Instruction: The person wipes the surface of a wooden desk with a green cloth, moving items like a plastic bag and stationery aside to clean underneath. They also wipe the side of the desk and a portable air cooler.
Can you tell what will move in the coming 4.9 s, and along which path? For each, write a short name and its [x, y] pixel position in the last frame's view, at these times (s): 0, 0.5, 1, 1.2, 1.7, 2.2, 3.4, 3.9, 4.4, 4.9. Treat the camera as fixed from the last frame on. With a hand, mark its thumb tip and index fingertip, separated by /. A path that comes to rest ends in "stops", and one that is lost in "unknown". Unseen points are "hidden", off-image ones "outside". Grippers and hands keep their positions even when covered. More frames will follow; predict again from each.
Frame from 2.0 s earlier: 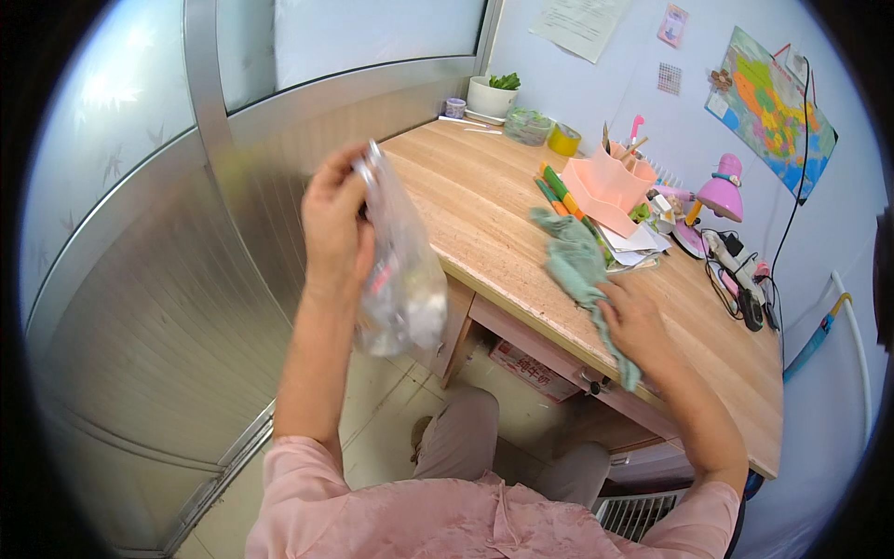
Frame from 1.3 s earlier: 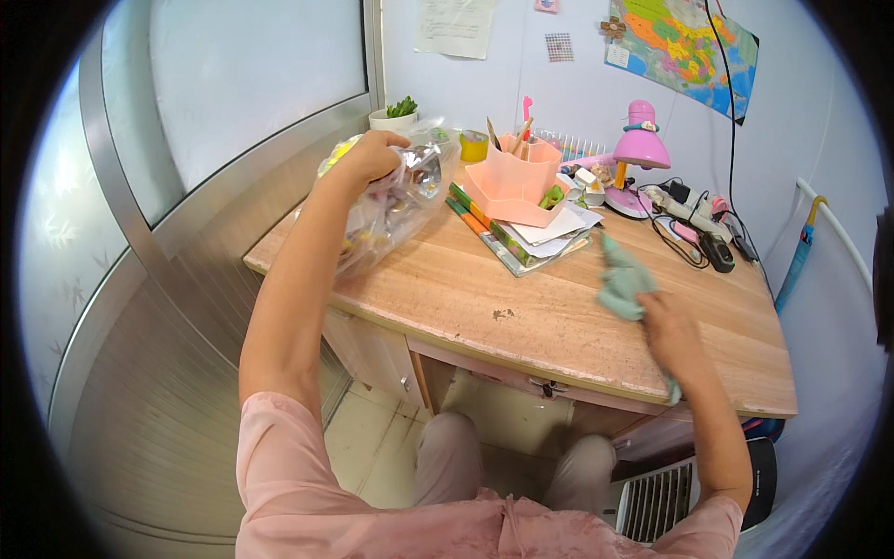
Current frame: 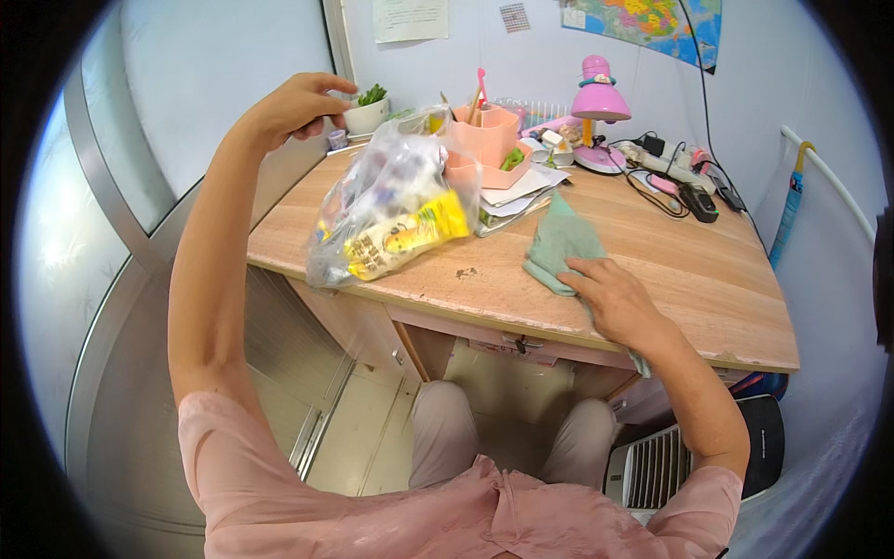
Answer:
green cloth: [564, 252] [677, 271] [724, 268] [680, 267] [638, 245] [616, 249] [579, 250] [623, 232] [621, 232] [513, 250]
clear plastic bag of wrappers: [390, 207] [390, 207] [390, 207] [390, 207] [385, 197] [399, 194] [305, 428] [388, 417] [352, 348] [350, 345]
small black clip: hidden [538, 246] [630, 179] [630, 179] [630, 179] [630, 179] hidden hidden hidden hidden
left hand: [346, 106]/[353, 90] [553, 214]/[560, 211] [621, 214]/[620, 203] [552, 206]/[553, 192] [462, 181]/[466, 158] [421, 123]/[423, 115] [298, 402]/[294, 401] [347, 390]/[346, 394] [307, 304]/[310, 289] [284, 298]/[283, 283]
right hand: [594, 290]/[577, 270] [692, 298]/[683, 278] [724, 296]/[721, 276] [684, 301]/[674, 280] [653, 280]/[641, 262] [639, 285]/[623, 266] [608, 270]/[589, 255] [635, 252]/[625, 237] [632, 254]/[622, 237] [543, 278]/[529, 259]

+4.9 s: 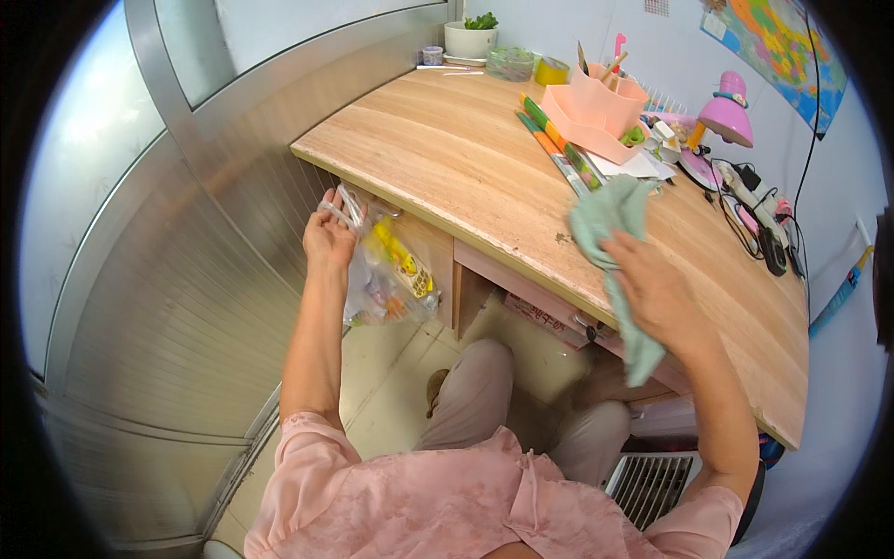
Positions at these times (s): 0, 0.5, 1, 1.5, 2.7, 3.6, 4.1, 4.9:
green cloth: [612, 231] [567, 231] [540, 192] [485, 161] [446, 174] [481, 149] [427, 145] [479, 142]
clear plastic bag of wrappers: [388, 274] [392, 275] [394, 285] [370, 279] [367, 286] [362, 275] [358, 278] [369, 293]
left hand: [330, 208]/[332, 190] [367, 209]/[361, 191] [379, 207]/[371, 195] [391, 205]/[376, 199] [405, 217]/[401, 213] [403, 215]/[381, 202] [411, 216]/[378, 202] [416, 235]/[388, 221]
right hand: [633, 271]/[624, 246] [590, 254]/[572, 231] [562, 216]/[542, 196] [507, 180]/[486, 164] [481, 191]/[463, 177] [507, 171]/[486, 153] [458, 166]/[437, 154] [492, 164]/[479, 148]

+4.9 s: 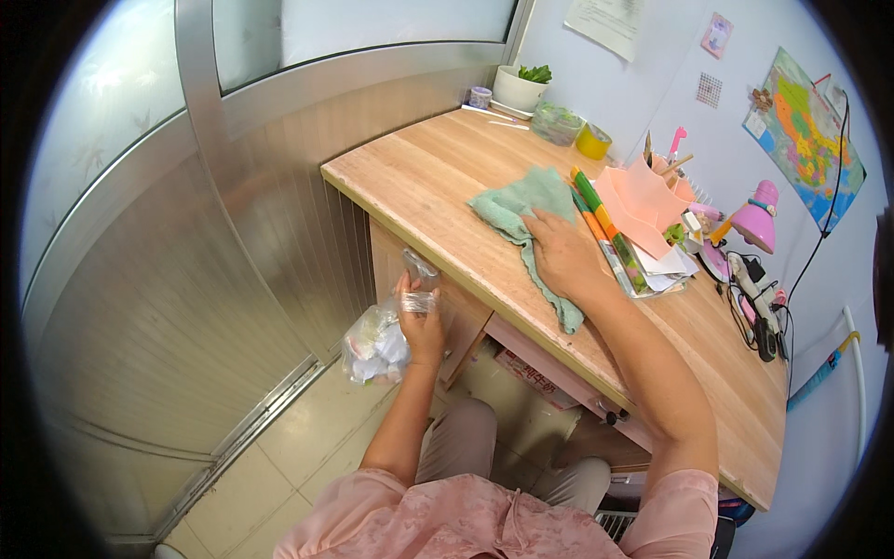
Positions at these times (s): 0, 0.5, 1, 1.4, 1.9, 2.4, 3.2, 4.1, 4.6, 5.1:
green cloth: [528, 212] [440, 220] [487, 172] [517, 222] [591, 312] [723, 390] [768, 467] [681, 456] [709, 398] [741, 481]
clear plastic bag of wrappers: [379, 344] [381, 346] [373, 324] [383, 338] [384, 375] [374, 372] [396, 394] stops
left hand: [438, 292]/[409, 271] [436, 282]/[432, 276] [421, 274]/[420, 260] [439, 296]/[437, 272] [416, 335]/[418, 310] [346, 339]/[348, 343] [576, 272]/[575, 264] [572, 271]/[558, 265] stops
right hand: [538, 238]/[526, 217] [465, 245]/[445, 222] [482, 190]/[483, 179] [523, 255]/[520, 233] [603, 357]/[598, 329] [715, 418]/[723, 400] [765, 464]/[765, 462] [667, 466]/[688, 452] [693, 423]/[701, 401] [694, 484]/[721, 479]

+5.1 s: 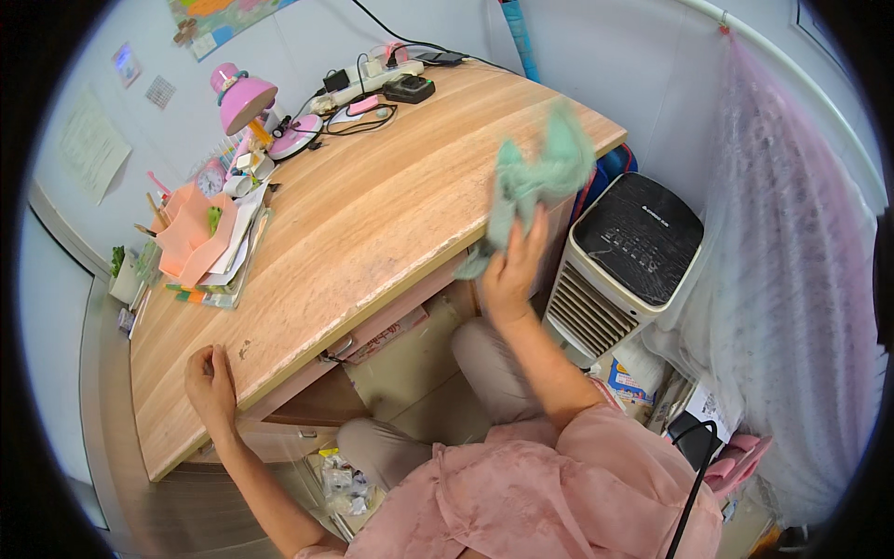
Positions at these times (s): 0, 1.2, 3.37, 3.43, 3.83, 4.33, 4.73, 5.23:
green cloth: [534, 182] [515, 299] [358, 241] [371, 223] [342, 219] [286, 285] [186, 386] [208, 355]
left hand: [215, 349]/[214, 354] [205, 361]/[204, 363] [219, 350]/[216, 354] [219, 353]/[215, 357] [220, 351]/[216, 354] [351, 277]/[305, 252] [210, 393]/[192, 382] [218, 375]/[206, 356]
right hand: [501, 251]/[507, 217] [517, 295]/[527, 282] [383, 278]/[365, 248] [392, 243]/[381, 218] [338, 257]/[336, 232] [399, 204]/[405, 181] [415, 209]/[419, 189] [422, 203]/[426, 184]

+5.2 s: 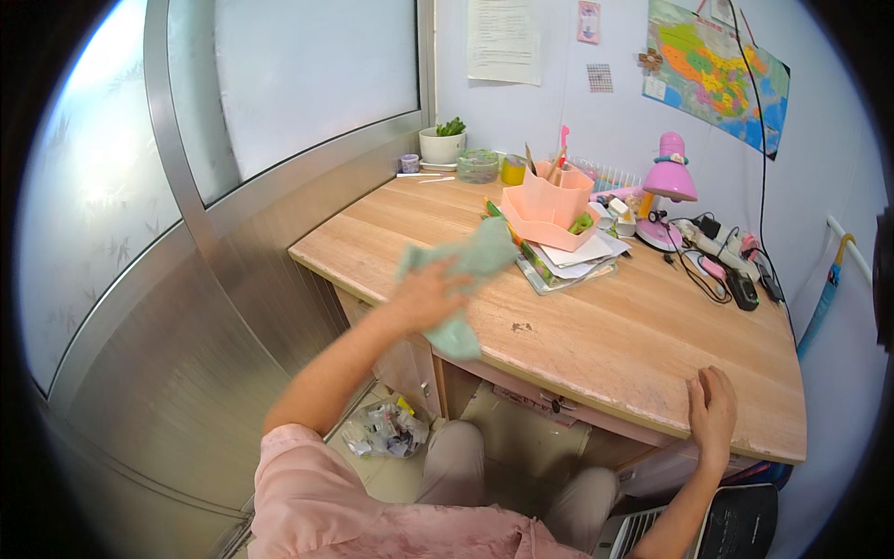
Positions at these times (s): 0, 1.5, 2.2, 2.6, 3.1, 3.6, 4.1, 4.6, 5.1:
green cloth: [461, 277] [343, 231] [514, 312] [599, 288] [665, 350] [679, 347] [693, 337] [559, 282] [681, 354]
pink pen holder: [550, 204] [550, 204] [550, 204] [550, 204] [550, 204] [543, 204] [497, 194] stops
stack of books and papers: [563, 260] [563, 260] [563, 260] [563, 260] [563, 260] [548, 251] [494, 233] stops
left hand: [452, 296]/[456, 274] [361, 247]/[350, 230] [501, 352]/[513, 322] [600, 313]/[599, 283] [678, 334]/[680, 321] [599, 273]/[595, 269] [487, 271]/[495, 264] [487, 308]/[482, 300] [476, 309]/[475, 303]
right hand: [696, 384]/[706, 374] [689, 384]/[701, 371] [689, 381]/[700, 372] [686, 381]/[696, 370] [704, 372]/[724, 349] [640, 375]/[662, 351] [665, 359]/[682, 339] [556, 320]/[553, 299] [694, 393]/[700, 375]

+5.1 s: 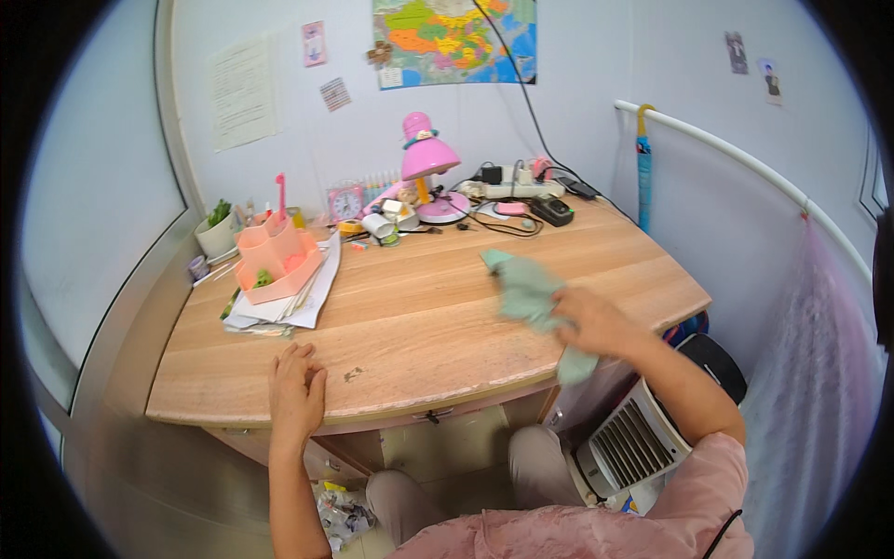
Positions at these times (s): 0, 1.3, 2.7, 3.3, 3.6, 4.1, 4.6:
green cloth: [534, 299] [608, 287] [605, 212] [567, 266] [584, 237] [506, 242] [393, 330]
small black clip: [462, 226] [462, 226] [462, 226] [462, 226] [462, 226] [462, 226] [375, 256]
left hand: [322, 373]/[318, 368] [314, 366]/[310, 360] [324, 375]/[316, 358] [330, 374]/[318, 356] [340, 367]/[327, 350] stops
right hand: [568, 324]/[564, 305] [629, 319]/[627, 314] [586, 226]/[585, 219] [558, 293]/[555, 268] [555, 259]/[559, 242] [498, 266]/[491, 253] [404, 367]/[387, 343]

